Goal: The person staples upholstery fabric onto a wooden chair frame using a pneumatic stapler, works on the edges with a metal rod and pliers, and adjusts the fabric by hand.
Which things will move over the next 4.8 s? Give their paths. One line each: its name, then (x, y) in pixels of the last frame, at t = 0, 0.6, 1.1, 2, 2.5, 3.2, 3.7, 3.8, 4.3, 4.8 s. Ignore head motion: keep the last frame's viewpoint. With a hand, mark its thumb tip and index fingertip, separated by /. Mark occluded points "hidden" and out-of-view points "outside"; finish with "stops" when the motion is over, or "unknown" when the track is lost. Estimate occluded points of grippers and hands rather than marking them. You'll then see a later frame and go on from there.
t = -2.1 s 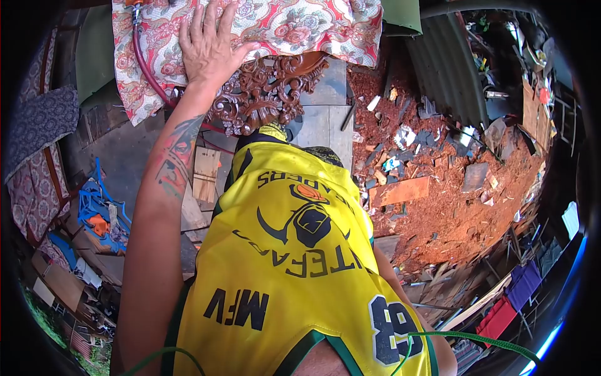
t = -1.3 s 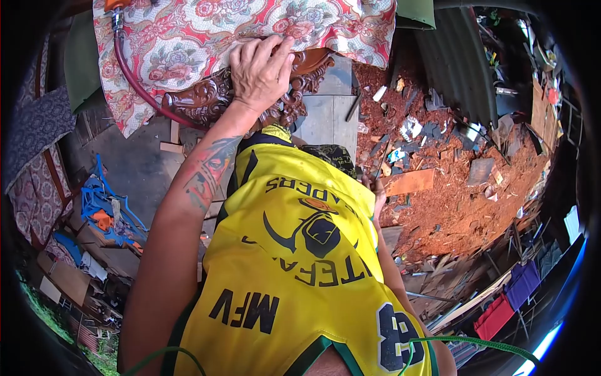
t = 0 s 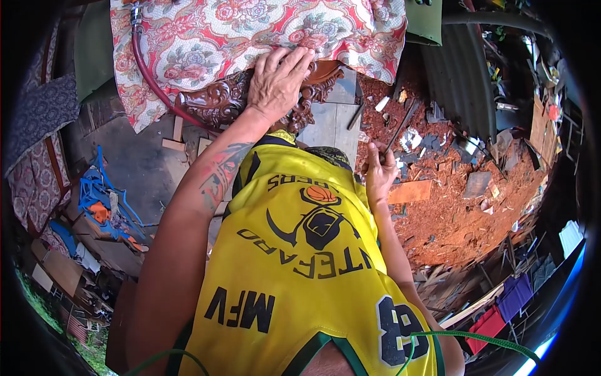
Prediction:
yellow-handled metal rod (screwdriver): (398, 132) (393, 132) (392, 135) (396, 132) (396, 142) (398, 148) (399, 149) (400, 148) (401, 166) (410, 184)
red and white floral upholstery fabric: (246, 33) (243, 36) (243, 36) (245, 29) (246, 36) (248, 36) (250, 34) (249, 31) (262, 13) (250, 17)
left hand: (305, 74)/(314, 54) (304, 78)/(314, 54) (304, 77)/(314, 55) (305, 77)/(315, 54) (306, 77)/(316, 57) (305, 75)/(311, 51) (305, 77)/(316, 52) (305, 76)/(316, 52) (331, 46)/(352, 6) (336, 38)/outside
right hand: (372, 143)/(370, 146) (368, 142)/(366, 144) (367, 144)/(365, 147) (369, 142)/(366, 143) (370, 150)/(365, 152) (373, 159)/(369, 160) (371, 160)/(367, 161) (371, 160)/(367, 161) (380, 167)/(376, 167) (392, 182)/(387, 183)

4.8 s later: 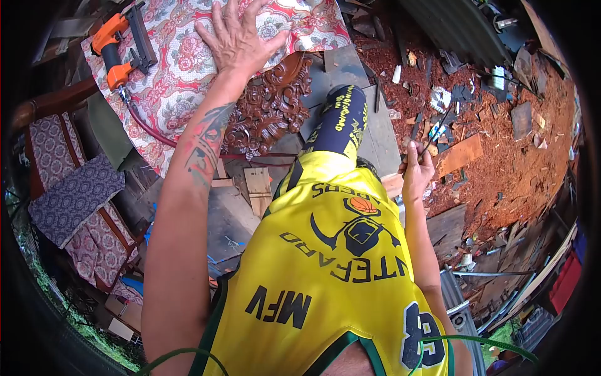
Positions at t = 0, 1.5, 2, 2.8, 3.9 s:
yellow-handled metal rod (screwdriver): (433, 137) (377, 45) (388, 59) (407, 84) (366, 113)
left hand: (282, 35)/outside (263, 54)/(256, 5) (281, 62)/(271, 16) (268, 53)/(264, 49) (264, 80)/(274, 58)
right hand: (413, 143)/(410, 146) (347, 60)/(350, 62) (313, 5)/(312, 11) (386, 74)/(382, 79) (338, 129)/(336, 133)

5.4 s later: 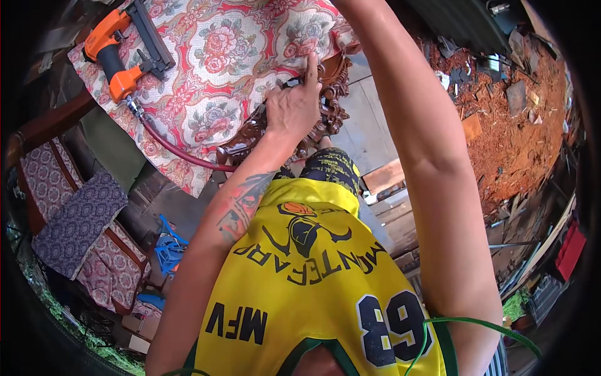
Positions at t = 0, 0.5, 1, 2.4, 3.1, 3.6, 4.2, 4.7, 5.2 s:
orange pneumatic stapler: (115, 54) (115, 54) (115, 54) (97, 86) (483, 191) (356, 155) (336, 136) (342, 106) (335, 86)
red and white floral upholstery fabric: hidden hidden (215, 68) (148, 69) (208, 54) (221, 57) (218, 50) (199, 54) (206, 66)

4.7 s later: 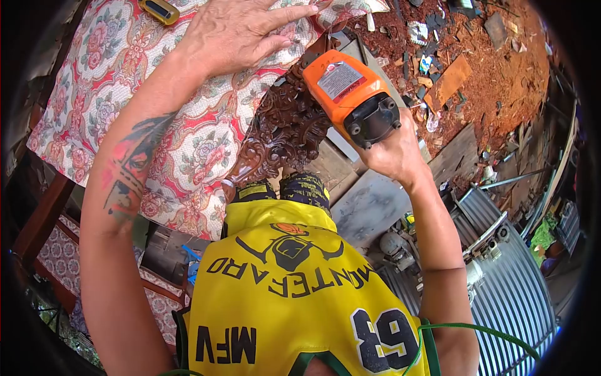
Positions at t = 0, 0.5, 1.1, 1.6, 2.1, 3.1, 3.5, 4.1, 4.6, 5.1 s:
orange pneumatic stapler: (349, 97) (337, 76) (328, 64) (330, 62) (337, 65) (327, 63) (330, 66) (371, 201) (422, 135) outside
yellow-handled metal rod (screwdriver): (153, 7) (153, 7) (153, 7) (153, 7) (153, 7) (153, 7) (153, 7) (153, 7) (153, 7) (109, 30)
red and white floral upholstery fabric: (160, 89) (177, 99) (194, 122) (203, 124) (206, 120) (212, 122) (205, 118) (176, 80) (172, 75) (176, 83)
left hand: (291, 37)/(318, 5) (288, 31)/(312, 5) (277, 30)/(316, 10) (279, 32)/(308, 12) (279, 32)/(312, 10) (272, 32)/(311, 18) (281, 30)/(309, 8) (279, 56)/(272, 11) (273, 104)/(268, 91) (135, 26)/(125, 41)
right hand: (358, 133)/(351, 105) (332, 111)/(333, 94) (319, 100)/(319, 85) (317, 98)/(317, 83) (326, 100)/(325, 82) (318, 99)/(317, 80) (323, 105)/(322, 90) (367, 222)/(370, 203) (418, 166)/(433, 133) outside

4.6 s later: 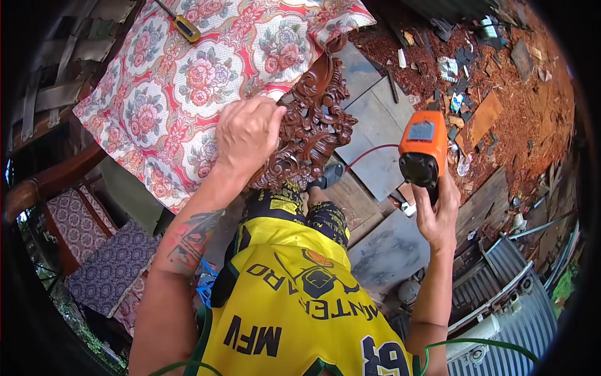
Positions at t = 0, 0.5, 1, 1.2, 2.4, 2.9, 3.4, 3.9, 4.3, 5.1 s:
orange pneumatic stapler: (424, 150) (223, 12) (169, 40) (198, 11) stops
yellow-handled metal rod (screwdriver): (178, 21) (154, 37) (162, 153) (228, 154) (297, 124) (288, 117) (284, 109) (284, 105) stops
left hand: (278, 116)/(274, 104) (172, 38)/(165, 49) (178, 163)/(176, 143) (276, 177)/(268, 154) (283, 85)/(294, 86) (283, 84)/(295, 86) (281, 84)/(297, 88) (282, 82)/(297, 90) (281, 80)/(295, 87) (280, 80)/(291, 90)
right hand: (419, 185)/(436, 148) (241, 9)/outside (205, 7)/outside (267, 156)/(264, 125) (293, 151)/(300, 139) (286, 144)/(290, 132) (279, 142)/(288, 127) (279, 141)/(290, 123) (277, 133)/(287, 116) (274, 135)/(285, 116)

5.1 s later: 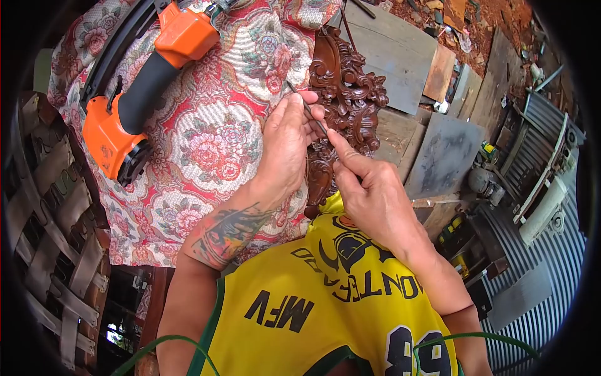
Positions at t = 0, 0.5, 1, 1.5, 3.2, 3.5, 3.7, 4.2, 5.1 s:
yellow-handled metal rod (screwdriver): (316, 120) (318, 118) (319, 119) (327, 121) hidden (383, 142) (378, 144) (373, 141) (368, 149)
green and black handled shears: hidden hidden hidden hidden hidden hidden (524, 43) (476, 140) (469, 168)

